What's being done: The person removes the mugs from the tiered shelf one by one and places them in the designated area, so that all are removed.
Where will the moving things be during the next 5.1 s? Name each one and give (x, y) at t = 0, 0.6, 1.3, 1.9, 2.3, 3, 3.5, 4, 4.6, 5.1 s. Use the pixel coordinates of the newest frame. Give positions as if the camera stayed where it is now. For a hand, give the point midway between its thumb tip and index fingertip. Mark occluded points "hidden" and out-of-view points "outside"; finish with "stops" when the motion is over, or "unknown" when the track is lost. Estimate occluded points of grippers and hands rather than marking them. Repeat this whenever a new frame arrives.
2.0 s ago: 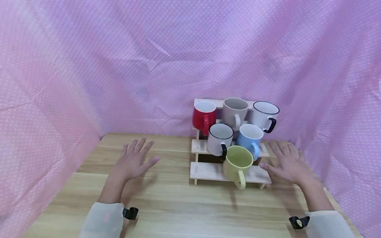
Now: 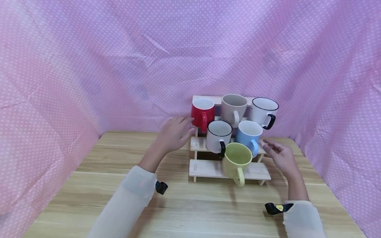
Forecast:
red mug: (203, 112) (203, 112) (203, 113) (203, 113) (203, 113) (200, 113) (187, 109) (166, 110) (144, 123) (136, 131)
left hand: (192, 125) (199, 124) (205, 120) (205, 120) (204, 118) (197, 118) (182, 114) (161, 116) (140, 126) (131, 135)

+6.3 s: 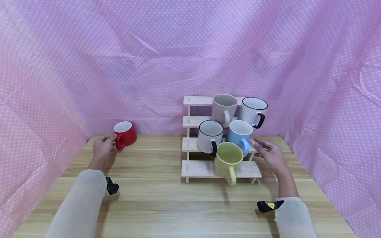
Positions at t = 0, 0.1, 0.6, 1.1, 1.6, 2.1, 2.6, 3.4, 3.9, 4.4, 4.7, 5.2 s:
left hand: (113, 136) (111, 135) (114, 122) (127, 114) (149, 110) (172, 111) (194, 120) (214, 123) (224, 121) (226, 120) (228, 120) (230, 119)

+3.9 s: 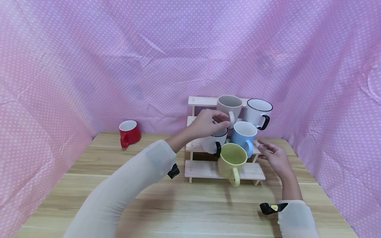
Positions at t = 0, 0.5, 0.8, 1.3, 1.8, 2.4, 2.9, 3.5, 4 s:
gray-beige mug: (229, 110) (229, 110) (229, 110) (229, 109) (229, 110) (229, 110) (231, 106) (218, 99) (201, 95)
left hand: (228, 122) (231, 121) (232, 121) (235, 120) (235, 118) (234, 117) (230, 114) (217, 106) (198, 105)

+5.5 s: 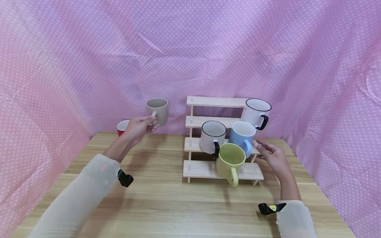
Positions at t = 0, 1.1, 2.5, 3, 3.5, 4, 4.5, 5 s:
gray-beige mug: (157, 112) (149, 129) (146, 129) stops
left hand: (153, 119) (143, 136) (137, 137) (137, 137) (134, 134) (146, 119) (169, 109) (197, 107)

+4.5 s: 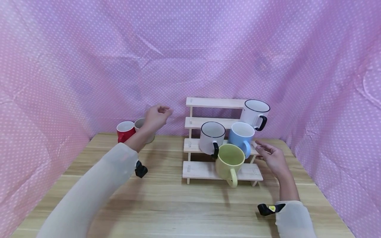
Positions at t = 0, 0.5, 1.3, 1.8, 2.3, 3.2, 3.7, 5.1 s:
left hand: (169, 110) (196, 108) (232, 113) (247, 116) (258, 120) (266, 123) (267, 124) (268, 120)

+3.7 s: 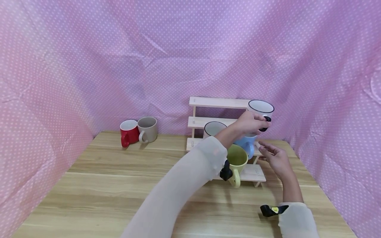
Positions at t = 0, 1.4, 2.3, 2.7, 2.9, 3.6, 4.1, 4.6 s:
white mug with black rim and handle: (260, 114) (260, 115) (265, 112) (262, 105) (256, 101) (213, 92) (179, 95) (166, 106)
left hand: (271, 125) (272, 121) (275, 116) (269, 110) (261, 107) (214, 97) (179, 99) (164, 111)

